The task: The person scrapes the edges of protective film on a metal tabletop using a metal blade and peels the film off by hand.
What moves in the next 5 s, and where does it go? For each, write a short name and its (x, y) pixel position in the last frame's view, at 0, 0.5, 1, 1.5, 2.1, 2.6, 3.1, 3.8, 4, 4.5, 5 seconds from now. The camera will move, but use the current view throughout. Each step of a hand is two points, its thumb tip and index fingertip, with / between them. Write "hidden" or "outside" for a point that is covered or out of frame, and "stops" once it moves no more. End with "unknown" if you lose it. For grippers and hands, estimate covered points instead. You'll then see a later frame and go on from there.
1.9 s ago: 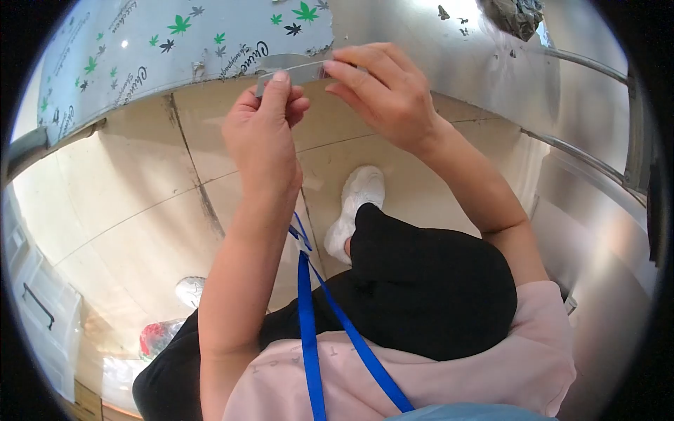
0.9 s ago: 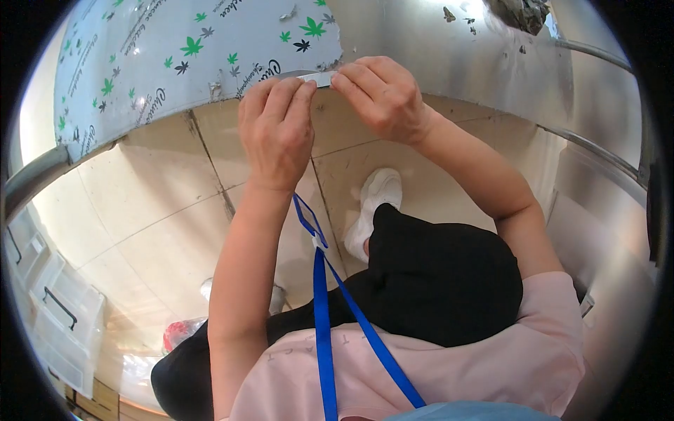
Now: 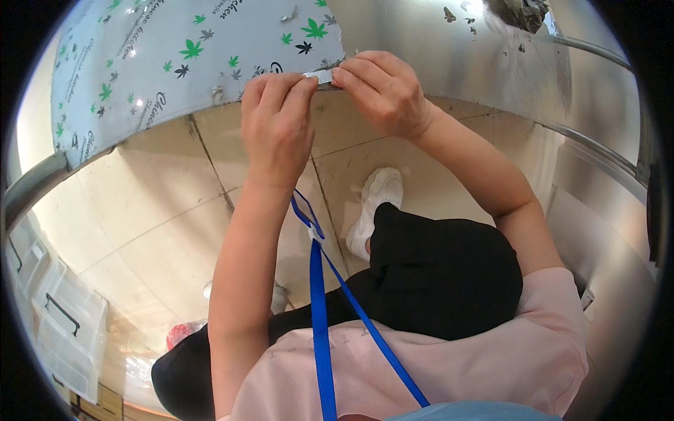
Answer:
thin metal blade: (319, 77) (351, 63) hidden hidden hidden (349, 72) (349, 72) (349, 72) (349, 72) (324, 81) (309, 80)
left hand: (303, 91)/(312, 79) (323, 75)/(323, 51) (324, 61)/(317, 44) (326, 67)/(324, 46) (318, 43)/(304, 29) unknown
right hand: (350, 87)/(344, 72) (384, 73)/(386, 59) (336, 58)/(336, 54) (335, 66)/(337, 56) (336, 63)/(341, 55) unknown

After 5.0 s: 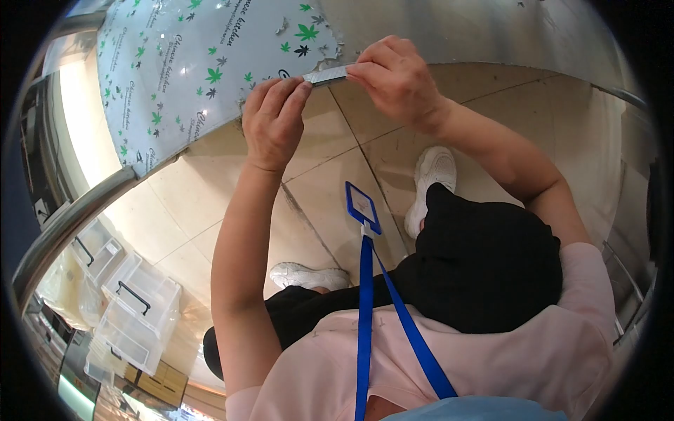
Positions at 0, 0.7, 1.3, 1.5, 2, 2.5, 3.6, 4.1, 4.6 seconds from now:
left hand: (298, 89)/(308, 83) (295, 90)/(303, 83) (298, 90)/(306, 83) (294, 89)/(304, 83) (296, 89)/(304, 82) (300, 90)/(308, 83) (314, 62)/(304, 52) (310, 61)/(304, 48) (308, 57)/(296, 44)
right hand: (355, 78)/(356, 72) (353, 72)/(356, 69) (351, 64)/(355, 60) (360, 64)/(358, 58) (359, 70)/(360, 65) (359, 63)/(359, 57) (333, 53)/(326, 47) (329, 55)/(329, 50) (328, 51)/(329, 42)

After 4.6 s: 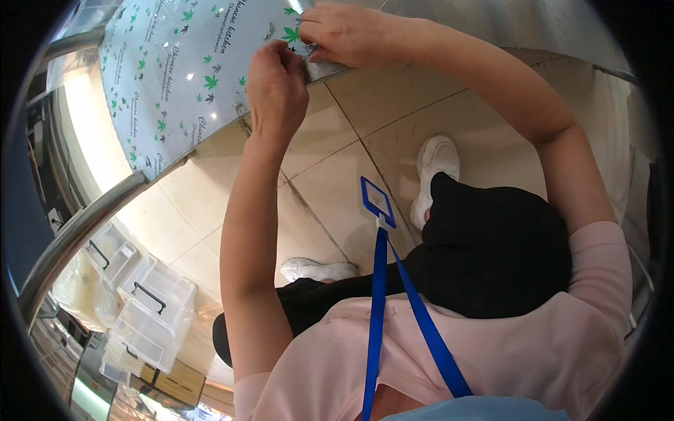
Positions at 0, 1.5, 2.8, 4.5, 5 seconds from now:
left hand: (296, 57)/(283, 45) (287, 43)/(262, 37) (286, 42)/(267, 37) unknown
right hand: (315, 49)/(316, 40) (298, 27)/(296, 26) (293, 25)/(288, 25) unknown

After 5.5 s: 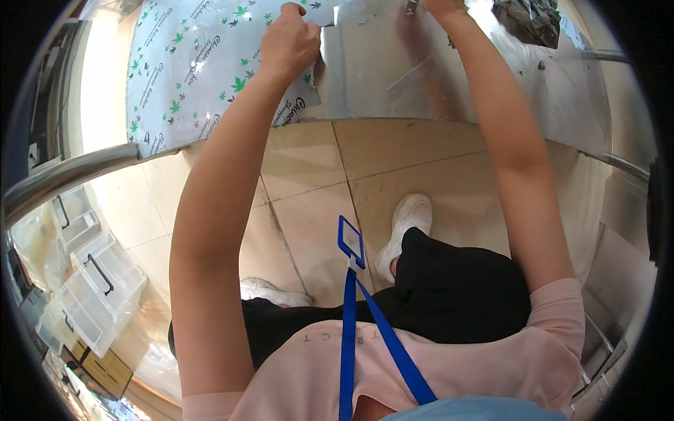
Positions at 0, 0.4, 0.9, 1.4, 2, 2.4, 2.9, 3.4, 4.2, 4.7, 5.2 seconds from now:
torn piece of leaf-printed protective film: hidden hidden (319, 18) (313, 21) (307, 19) (305, 18) (303, 20) (309, 16) outside outside outside
left hand: (313, 24)/(298, 12) (311, 22)/(296, 11) (296, 22)/(274, 18) (297, 22)/(275, 19) (296, 22)/(274, 21) (288, 22)/(270, 22) (280, 27)/(264, 27) (303, 22)/(287, 17) (286, 35)/(272, 33) (286, 37)/(278, 34) outside
right hand: outside outside (333, 22)/(333, 22) (329, 16)/(329, 16) (318, 18)/(317, 12) (318, 10)/(316, 5) (319, 13)/(320, 9) (318, 15)/(310, 11) outside outside outside

